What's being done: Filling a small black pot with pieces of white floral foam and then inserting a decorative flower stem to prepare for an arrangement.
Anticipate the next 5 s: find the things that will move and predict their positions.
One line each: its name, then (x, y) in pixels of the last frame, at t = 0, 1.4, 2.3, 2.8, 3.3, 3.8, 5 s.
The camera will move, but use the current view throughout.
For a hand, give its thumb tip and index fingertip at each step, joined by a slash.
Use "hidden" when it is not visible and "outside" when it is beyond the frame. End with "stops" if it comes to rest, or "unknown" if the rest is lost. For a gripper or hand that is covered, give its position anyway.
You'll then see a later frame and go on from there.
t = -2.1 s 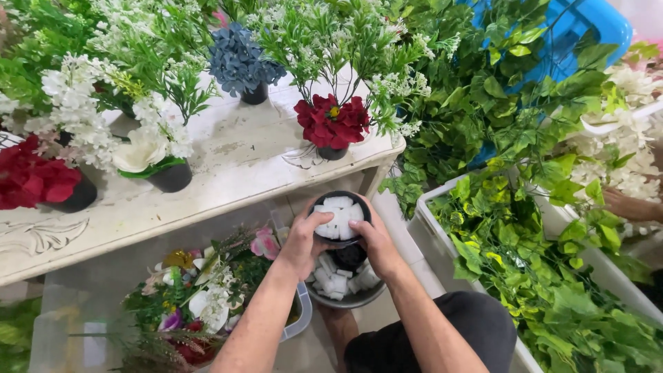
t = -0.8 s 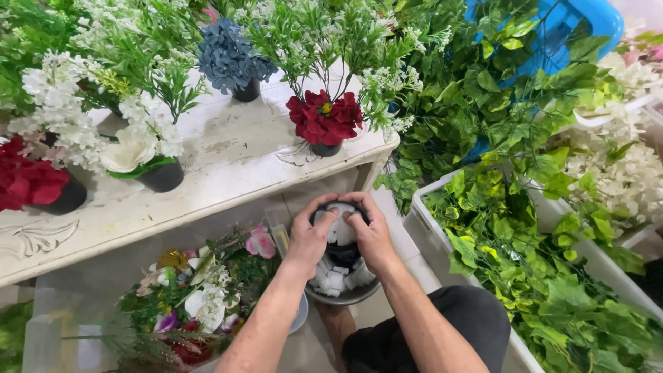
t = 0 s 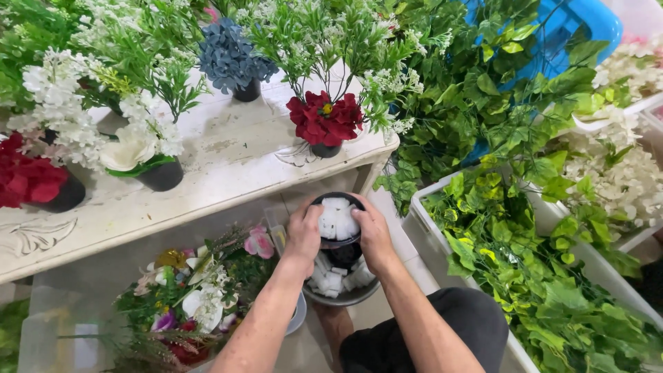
small black pot filled with white foam: (337, 220) (218, 213) (211, 216) (223, 214) stops
left hand: (327, 199)/(324, 193) (206, 221)/(212, 185) (193, 232)/(198, 199) (218, 241)/(199, 199) (224, 245)/(199, 201) (225, 249)/(201, 202) (227, 250)/(200, 200)
right hand: (354, 210)/(343, 193) (230, 182)/(234, 182) (220, 225)/(227, 173) (230, 245)/(238, 191) (235, 250)/(250, 206) (233, 251)/(250, 220) (228, 251)/(227, 237)

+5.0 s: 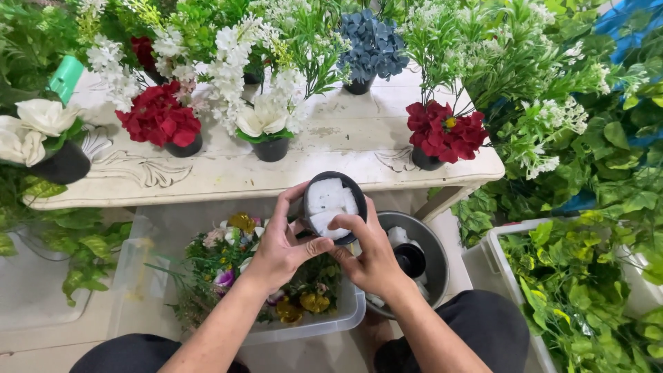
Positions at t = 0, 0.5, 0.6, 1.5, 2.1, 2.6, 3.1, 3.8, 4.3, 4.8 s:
small black pot filled with white foam: (334, 208) (328, 204) (328, 208) (320, 218) (335, 208) (346, 227) (347, 233) (341, 236) (275, 212) (216, 199)
bunch of mixed artificial flowers: (249, 269) (249, 269) (249, 269) (249, 269) (249, 269) (249, 269) (249, 269) (249, 269) (249, 269) (266, 275)
left hand: (333, 241)/(312, 184) (322, 227)/(309, 188) (325, 231)/(310, 189) (326, 201)/(311, 190) (330, 215)/(315, 190) (337, 210)/(320, 209) (334, 214)/(323, 215) (335, 216)/(328, 215) (275, 197)/(270, 196) (199, 187)/(219, 188)
right hand: (327, 241)/(333, 228) (323, 251)/(342, 198) (325, 246)/(342, 204) (324, 249)/(346, 222) (335, 247)/(352, 193) (362, 217)/(347, 186) (351, 217)/(343, 198) (409, 215)/(391, 224) (327, 246)/(333, 256) (262, 266)/(265, 249)

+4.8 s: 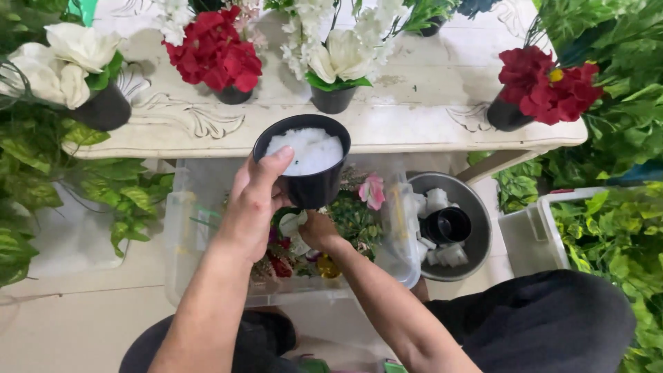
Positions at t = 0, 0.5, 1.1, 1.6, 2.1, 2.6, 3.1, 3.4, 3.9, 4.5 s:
small black pot filled with white foam: (302, 159) (310, 148) (322, 149) (319, 148) (318, 152) (335, 153) stops
bunch of mixed artificial flowers: (311, 233) (308, 231) (314, 231) (316, 231) (322, 229) (321, 232) (318, 232) (316, 233) (317, 234) (324, 233)
left hand: (293, 145)/(298, 145) (296, 136)/(304, 138) (311, 140)/(316, 140) (309, 140)/(311, 141) (308, 146)/(311, 143) (329, 143)/(326, 143) stops
right hand: (302, 223)/(303, 206) (302, 244)/(299, 242) (347, 248)/(350, 243) (347, 230)/(339, 227) (325, 230)/(318, 224) (346, 225)/(360, 215) (354, 250)/(357, 243) (345, 252)/(346, 248) (357, 227)/(351, 225) (356, 209)/(357, 201)

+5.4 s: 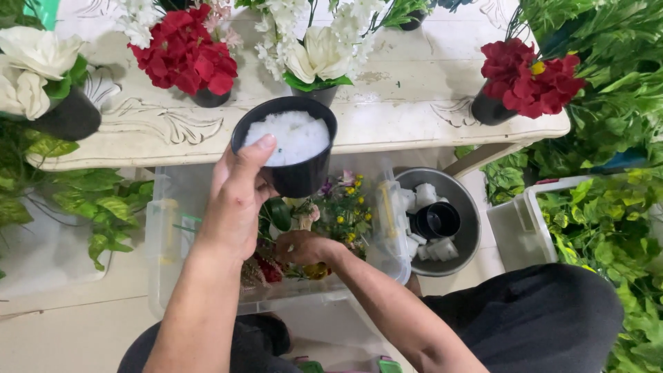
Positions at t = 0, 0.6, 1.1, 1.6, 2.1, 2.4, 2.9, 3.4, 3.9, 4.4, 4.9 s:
small black pot filled with white foam: (286, 144) (262, 135) (273, 140) (271, 139) (268, 139) (273, 140) (277, 139) (261, 133) (259, 134) (279, 142) (284, 146)
green leafy sprig with white tips: hidden hidden hidden hidden hidden hidden hidden hidden (282, 217) (330, 216) (334, 215)
left hand: (269, 135)/(275, 133) (242, 129)/(254, 126) (256, 136)/(262, 132) (252, 131)/(259, 126) (251, 129)/(260, 125) (258, 132)/(264, 129) (262, 130)/(266, 128) (234, 132)/(247, 127) (239, 131)/(248, 128) (265, 131)/(269, 125) (272, 137)/(274, 133)
right hand: (271, 258)/(271, 252) (273, 254)/(285, 263) (349, 237)/(361, 235) (253, 246)/(254, 230) (279, 248)/(289, 257) (339, 221)/(347, 221) (270, 231)/(269, 222) (243, 239)/(243, 226) (300, 204)/(299, 202) (355, 210)/(373, 206) (347, 241)/(353, 249)

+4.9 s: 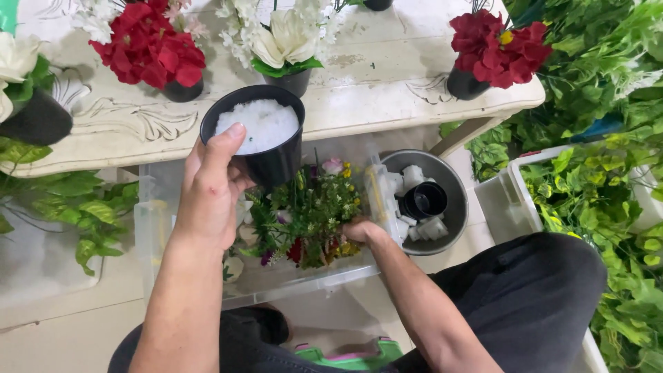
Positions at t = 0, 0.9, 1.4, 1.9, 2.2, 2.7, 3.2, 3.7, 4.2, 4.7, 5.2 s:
small black pot filled with white foam: (255, 134) (250, 130) (249, 128) (287, 136) (358, 183) (390, 192) (382, 192) (386, 200) (389, 203) (394, 195) (388, 200)
green leafy sprig with white tips: (323, 205) (336, 201) (355, 190) (407, 80) (414, 85) (439, 68) (433, 55) (438, 71) (429, 71) (438, 61) (431, 61)
left hand: (239, 125)/(244, 123) (235, 122)/(239, 120) (235, 117)/(238, 115) (279, 131)/(278, 117) (357, 171)/(349, 163) (398, 201)/(380, 178) (378, 195)/(370, 172) (382, 206)/(378, 181) (387, 209)/(384, 184) (391, 203)/(374, 180) (373, 179)/(354, 175)
right hand: (338, 229)/(344, 237) (352, 213)/(344, 206) (362, 194)/(351, 189) (492, 110)/(416, 108) (411, 155)/(409, 107) (410, 141)/(397, 126) (405, 137)/(394, 127) (398, 147)/(400, 134) (388, 162)/(397, 152) (391, 156)/(430, 157) (393, 148)/(407, 146)

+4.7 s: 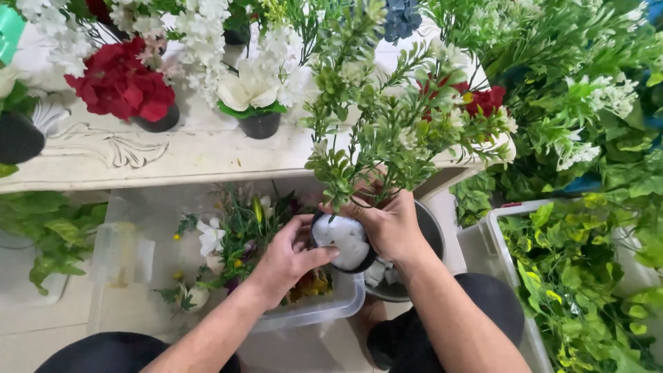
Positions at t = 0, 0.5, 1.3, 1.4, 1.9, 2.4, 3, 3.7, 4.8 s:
small black pot filled with white foam: (343, 242) (338, 247) (337, 251) (337, 251) (335, 252) (325, 246) (139, 168) (105, 184) (157, 189)
green leafy sprig with white tips: (383, 119) (379, 118) (355, 111) (356, 111) (346, 112) (372, 125) (317, 216) (225, 242) hidden
bunch of mixed artificial flowers: (254, 243) (254, 243) (254, 243) (254, 243) (254, 243) (254, 243) (254, 243) (264, 258) (259, 261)
left hand: (335, 251)/(327, 225) (318, 226)/(312, 217) (315, 222)/(329, 217) (315, 221)/(329, 215) (316, 220)/(330, 215) (318, 230)/(324, 222) (102, 178)/(110, 156) (54, 196)/(79, 168) (117, 179)/(132, 163)
right hand: (338, 205)/(374, 210) (341, 196)/(355, 196) (335, 191)/(343, 190) (333, 192)/(343, 190) (330, 193)/(335, 194) (329, 194)/(333, 197) (308, 257)/(327, 261) (245, 287)/(245, 282) (215, 287)/(217, 271)

